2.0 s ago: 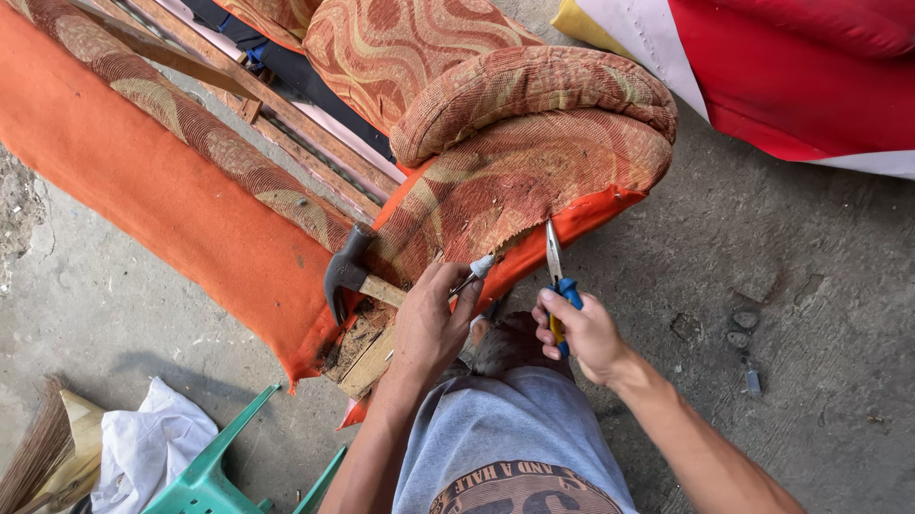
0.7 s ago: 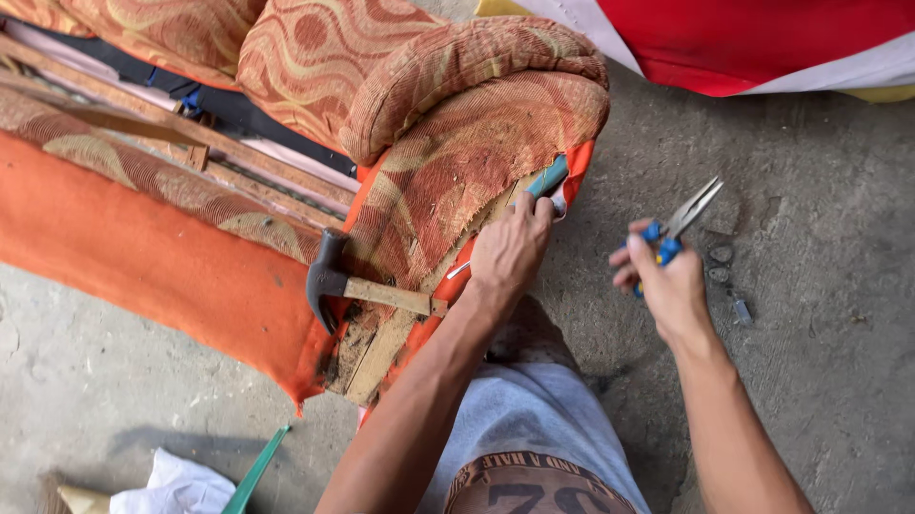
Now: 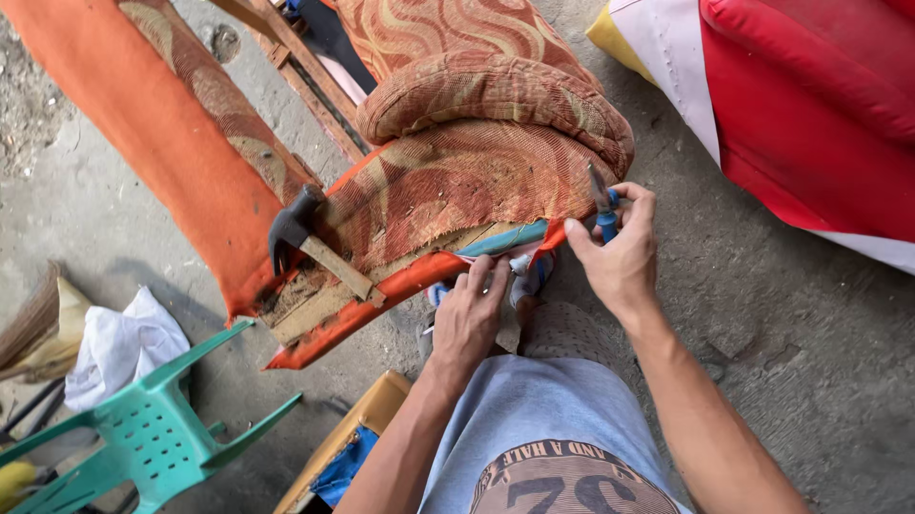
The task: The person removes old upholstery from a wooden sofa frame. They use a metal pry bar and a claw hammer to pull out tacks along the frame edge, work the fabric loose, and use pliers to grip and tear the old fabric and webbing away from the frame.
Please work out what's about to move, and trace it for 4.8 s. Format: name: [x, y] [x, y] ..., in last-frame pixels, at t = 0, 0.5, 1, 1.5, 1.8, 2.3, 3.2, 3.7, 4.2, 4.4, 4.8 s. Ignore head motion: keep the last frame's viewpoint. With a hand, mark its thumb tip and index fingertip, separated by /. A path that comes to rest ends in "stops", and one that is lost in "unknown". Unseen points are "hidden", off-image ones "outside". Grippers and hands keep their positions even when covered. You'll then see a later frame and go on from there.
blue and yellow long-nose pliers: [605, 213] [545, 248] [298, 332] [298, 288] [298, 262] [292, 280] stops
claw hammer with wooden handle: [317, 251] [317, 251] [318, 246] [355, 237] [520, 235] [618, 293] [774, 244] [777, 256] [776, 275] [779, 272] [771, 267]
thin metal pry tool with white handle: [490, 263] [469, 302] [265, 325] [282, 281] [276, 308] [420, 258] [618, 192] [629, 249] [638, 228] [643, 227] [644, 221]
left hand: [492, 295]/[503, 257] [468, 320]/[468, 295] [306, 325]/[304, 321] [312, 286]/[306, 293] [313, 272]/[292, 270] [482, 256]/[452, 240] [693, 210]/[670, 183] [700, 265]/[681, 250] [711, 253]/[696, 228] [719, 254]/[694, 235] [719, 237]/[680, 228]
right hand: [572, 219]/[614, 192] [534, 269]/[529, 246] [350, 303]/[351, 284] [359, 257]/[368, 239] [530, 263]/[537, 222] [626, 317]/[635, 291] [763, 270]/[759, 281] [748, 291]/[744, 286] [745, 314]/[745, 307] [749, 314]/[747, 307] [760, 299]/[745, 290]

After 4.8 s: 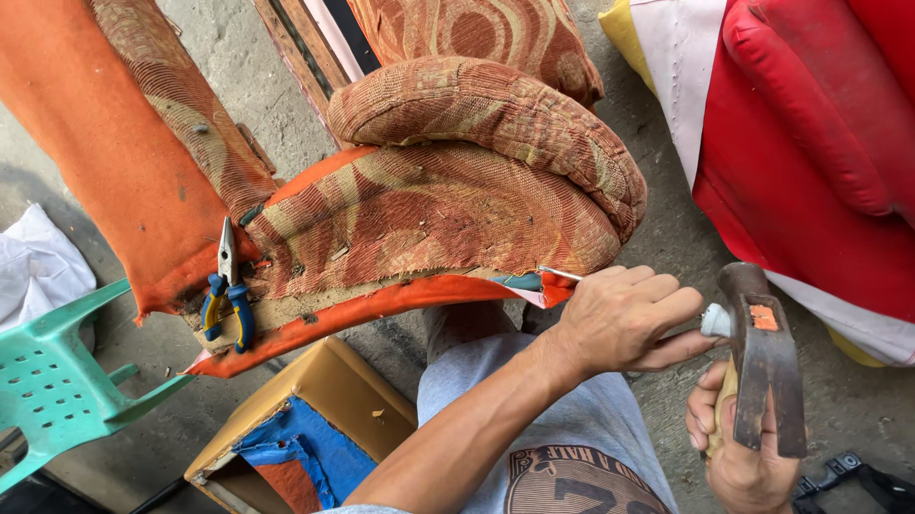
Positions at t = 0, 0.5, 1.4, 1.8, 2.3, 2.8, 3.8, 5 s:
claw hammer with wooden handle: [751, 374] [828, 457] [788, 393] [765, 388] [741, 380] [697, 345] [584, 395] [711, 373]
thin metal pry tool with white handle: [638, 297] [645, 310] [641, 305] [646, 331] [612, 340] [607, 316] [539, 356] [620, 334]
left hand: [712, 337]/[674, 317] [701, 354]/[651, 330] [696, 342]/[661, 320] [693, 375]/[657, 345] [658, 391]/[636, 363] [568, 321]/[560, 292] [536, 310]/[518, 309] [542, 348]/[546, 283]
right hand: [731, 402]/[714, 378] [810, 462]/[791, 422] [772, 417]/[751, 393] [756, 417]/[729, 392] [697, 407]/[702, 384] [666, 379]/[678, 366] [559, 414]/[554, 405] [659, 373]/[669, 370]

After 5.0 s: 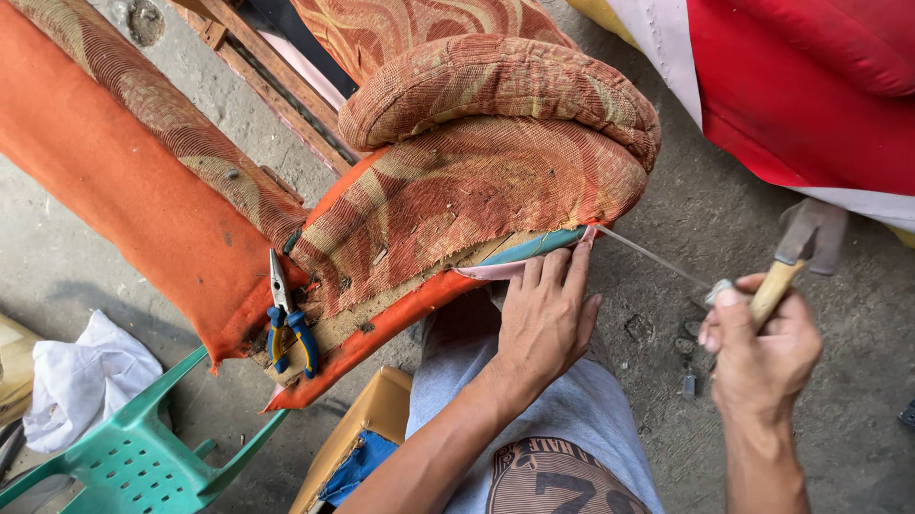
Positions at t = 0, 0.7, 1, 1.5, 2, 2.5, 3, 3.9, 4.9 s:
claw hammer with wooden handle: [781, 277] [792, 223] [794, 228] [794, 276] [802, 245] [851, 263] [804, 277] [899, 286] [782, 303]
thin metal pry tool with white handle: [672, 267] [682, 236] [687, 244] [677, 274] [675, 255] [691, 244] [683, 225] [682, 222] [698, 244]
left hand: [598, 299]/[584, 232] [606, 289]/[592, 233] [603, 289]/[590, 231] [605, 299]/[595, 239] [720, 289]/[744, 250] [768, 285]/[771, 254] [766, 240]/[740, 223] [755, 233]/[730, 219] [786, 269]/[761, 252]
right hand: [724, 293]/[734, 287] [737, 243]/[746, 241] [739, 255]/[758, 245] [720, 291]/[741, 292] [732, 274]/[769, 278] [827, 294]/[791, 287] [800, 292]/[764, 297] [876, 288]/[828, 291] [780, 315]/[744, 322]

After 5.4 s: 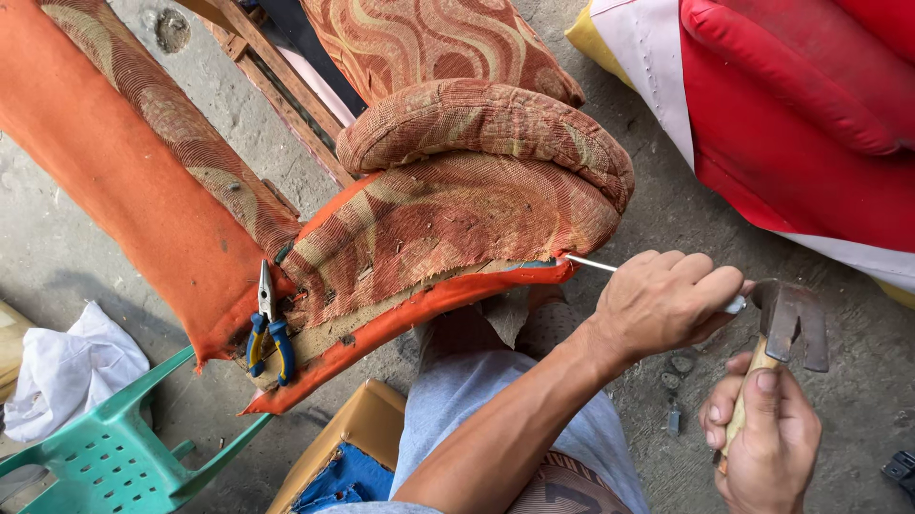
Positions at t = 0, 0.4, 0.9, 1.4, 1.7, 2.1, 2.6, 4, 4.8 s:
claw hammer with wooden handle: [765, 360] [817, 358] [797, 339] [721, 313] [720, 326] [743, 330] [668, 348] [606, 347] [637, 352]
thin metal pry tool with white handle: [658, 281] [652, 272] [652, 269] [627, 257] [643, 280] [645, 297] [580, 317] [535, 313] [569, 324]
left hand: [743, 296]/[713, 291] [744, 284]/[701, 284] [728, 275]/[699, 271] [674, 245]/[662, 255] [690, 287]/[677, 284] [709, 323]/[693, 308] [612, 368]/[613, 357] [568, 356]/[576, 325] [614, 367]/[623, 353]
right hand: [771, 369]/[733, 367] [837, 373]/[774, 371] [783, 343]/[748, 340] [723, 327]/[691, 329] [728, 341]/[694, 344] [751, 347]/[712, 348] [640, 369]/[639, 358] [568, 375]/[576, 358] [611, 369]/[602, 372]

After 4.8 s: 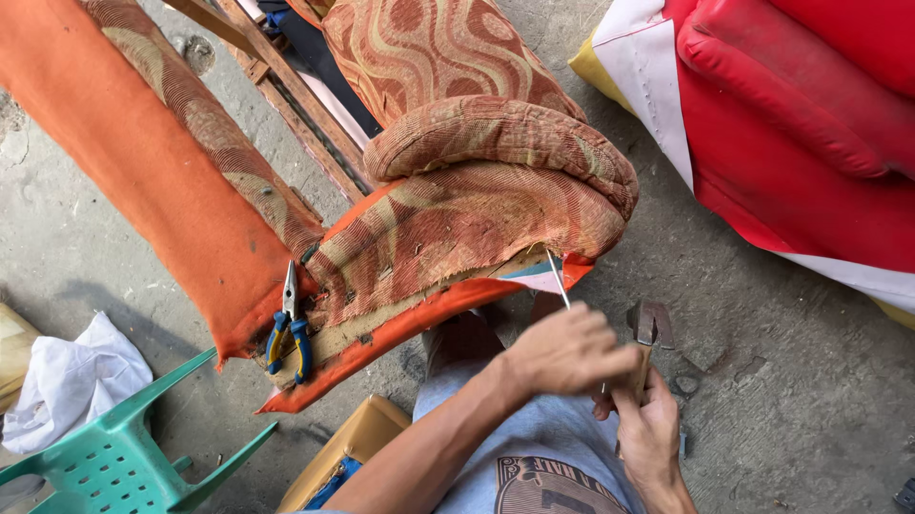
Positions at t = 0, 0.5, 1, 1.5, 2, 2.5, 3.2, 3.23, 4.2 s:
claw hammer with wooden handle: [643, 357] [663, 354] [657, 345] [677, 352] [671, 365] [663, 371] [672, 350] [679, 361] [640, 356]
thin metal pry tool with white handle: [579, 326] [599, 302] [595, 272] [609, 278] [618, 269] [596, 287] [595, 278] [596, 280] [580, 287]
left hand: [622, 367]/[631, 352] [632, 328]/[611, 317] [636, 270]/[602, 280] [661, 297]/[629, 302] [684, 282]/[652, 281] [678, 308]/[637, 307] [651, 313]/[637, 295] [650, 315]/[636, 297] [621, 327]/[620, 310]
right hand: [619, 373]/[610, 377] [641, 371]/[630, 374] [640, 365]/[629, 377] [661, 371]/[648, 381] [654, 380]/[642, 388] [643, 389]/[631, 400] [664, 369]/[641, 365] [673, 372]/[649, 367] [634, 369]/[613, 366]

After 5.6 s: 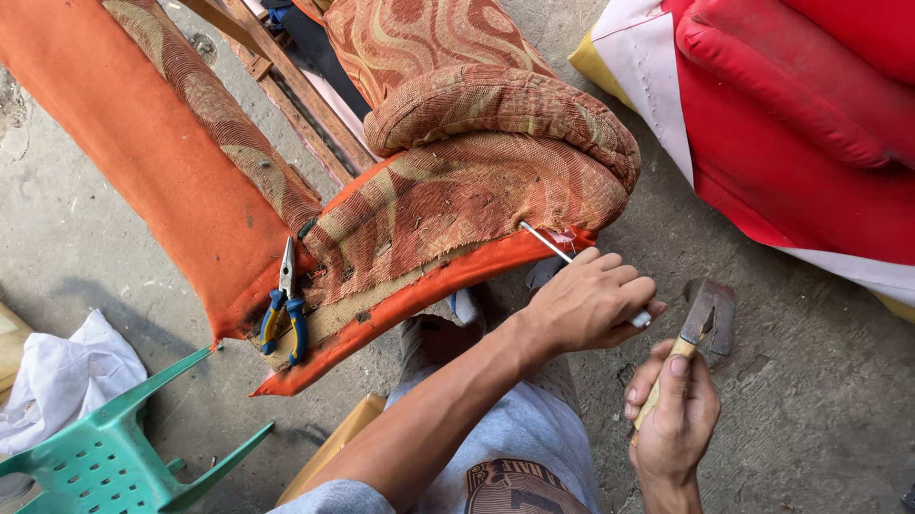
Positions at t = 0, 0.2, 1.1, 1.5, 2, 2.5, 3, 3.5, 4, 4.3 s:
claw hammer with wooden handle: [686, 347] [682, 354] [699, 350] [650, 341] [681, 381] [658, 368] [663, 352] [647, 368] [667, 369] [658, 367]
thin metal pry tool with white handle: [586, 274] [594, 287] [591, 271] [591, 264] [592, 267] [584, 268] [517, 110] [611, 290] [593, 276] [588, 236]
left hand: [657, 318]/[631, 309] [661, 337]/[637, 325] [655, 298]/[625, 295] [650, 293]/[626, 287] [639, 294]/[626, 286] [624, 294]/[615, 289] [562, 80]/[542, 127] [689, 335]/[661, 322] [636, 311]/[630, 295] [632, 241]/[605, 238]
right hand: [682, 357]/[652, 349] [682, 363]/[653, 356] [700, 363]/[668, 356] [659, 361]/[632, 356] [662, 379]/[636, 372] [641, 370]/[615, 370] [657, 365]/[631, 364] [657, 359]/[625, 370] [665, 382]/[638, 383] [660, 381]/[629, 381]

